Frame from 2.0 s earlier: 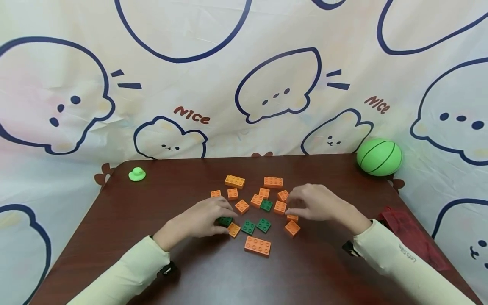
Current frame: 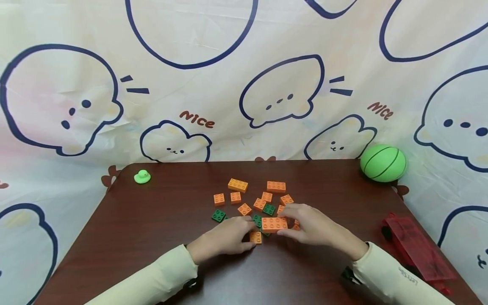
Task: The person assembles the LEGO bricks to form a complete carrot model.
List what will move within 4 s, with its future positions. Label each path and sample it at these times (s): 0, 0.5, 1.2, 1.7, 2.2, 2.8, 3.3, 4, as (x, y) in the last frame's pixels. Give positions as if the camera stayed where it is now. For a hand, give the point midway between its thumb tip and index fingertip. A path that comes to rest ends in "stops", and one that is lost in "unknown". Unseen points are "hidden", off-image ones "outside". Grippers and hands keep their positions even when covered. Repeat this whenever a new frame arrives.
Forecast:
long orange brick: (274, 225) (260, 232) (252, 238) (253, 240) stops
left hand: (251, 239) (246, 243) (248, 243) (245, 246) (246, 247) (245, 247) (245, 248) (249, 233)
right hand: (272, 227) (258, 234) (250, 241) (247, 242) stops

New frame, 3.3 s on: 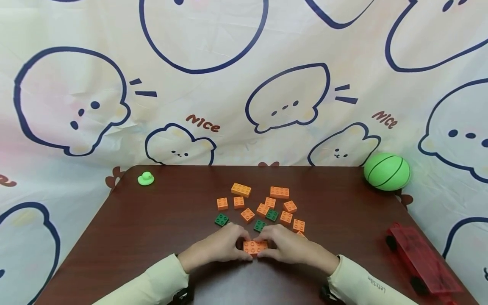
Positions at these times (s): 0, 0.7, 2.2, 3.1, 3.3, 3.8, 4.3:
long yellow-orange brick: (241, 190) (241, 190) (240, 185) (239, 241) (240, 244) (243, 244) (244, 244)
left hand: (248, 252) (253, 237) (237, 186) (240, 242) (242, 244) (246, 245) (247, 246)

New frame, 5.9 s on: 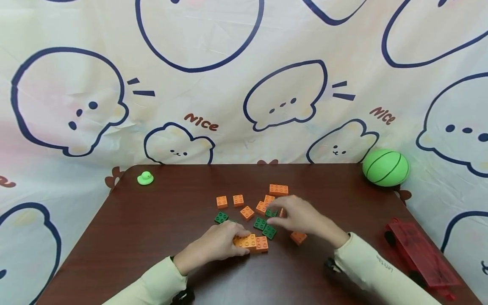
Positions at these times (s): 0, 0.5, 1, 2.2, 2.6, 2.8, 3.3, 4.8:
long orange brick: (278, 190) (278, 190) (277, 190) (276, 206) (273, 225) (271, 230) (267, 239) (266, 240)
right hand: (262, 217) (273, 189) (271, 189) (266, 210) (262, 230) (260, 234) (255, 242) (252, 246)

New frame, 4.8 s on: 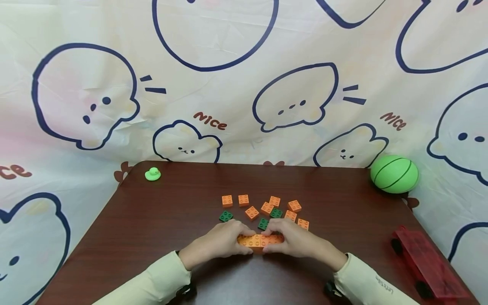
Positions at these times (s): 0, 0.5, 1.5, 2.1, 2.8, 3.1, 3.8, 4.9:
small orange square brick: (227, 201) (227, 201) (227, 199) (227, 198) (238, 219) (240, 230) (242, 235) (242, 237)
left hand: (250, 244) (251, 245) (226, 200) (226, 199) (239, 221) (241, 233) (242, 239) (242, 234)

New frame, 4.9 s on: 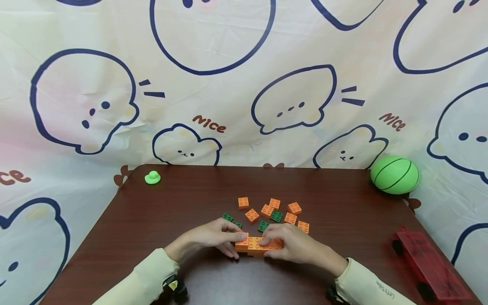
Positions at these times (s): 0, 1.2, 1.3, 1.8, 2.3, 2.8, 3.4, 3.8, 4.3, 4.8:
small orange square brick: (303, 227) (303, 227) (303, 227) (303, 227) (303, 227) (302, 225) (297, 222) (288, 233) (281, 239) (280, 239)
left hand: (241, 237) (243, 240) (247, 243) (255, 246) stops
right hand: (256, 250) (257, 250) (257, 251) (278, 225) (294, 227) (295, 231) (292, 229) (284, 242) (276, 247) (276, 247)

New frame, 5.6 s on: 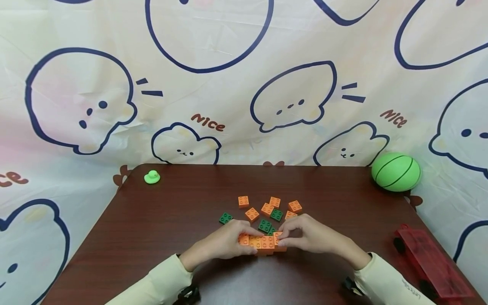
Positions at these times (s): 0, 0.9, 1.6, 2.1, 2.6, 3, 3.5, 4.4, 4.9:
small orange square brick: (243, 201) (243, 201) (243, 201) (243, 201) (244, 201) (241, 196) (253, 221) (255, 237) (255, 239)
left hand: (257, 244) (257, 244) (256, 245) (246, 201) (244, 201) (243, 198) (255, 223) (257, 242) (257, 242)
right hand: (275, 245) (277, 245) (266, 250) stops

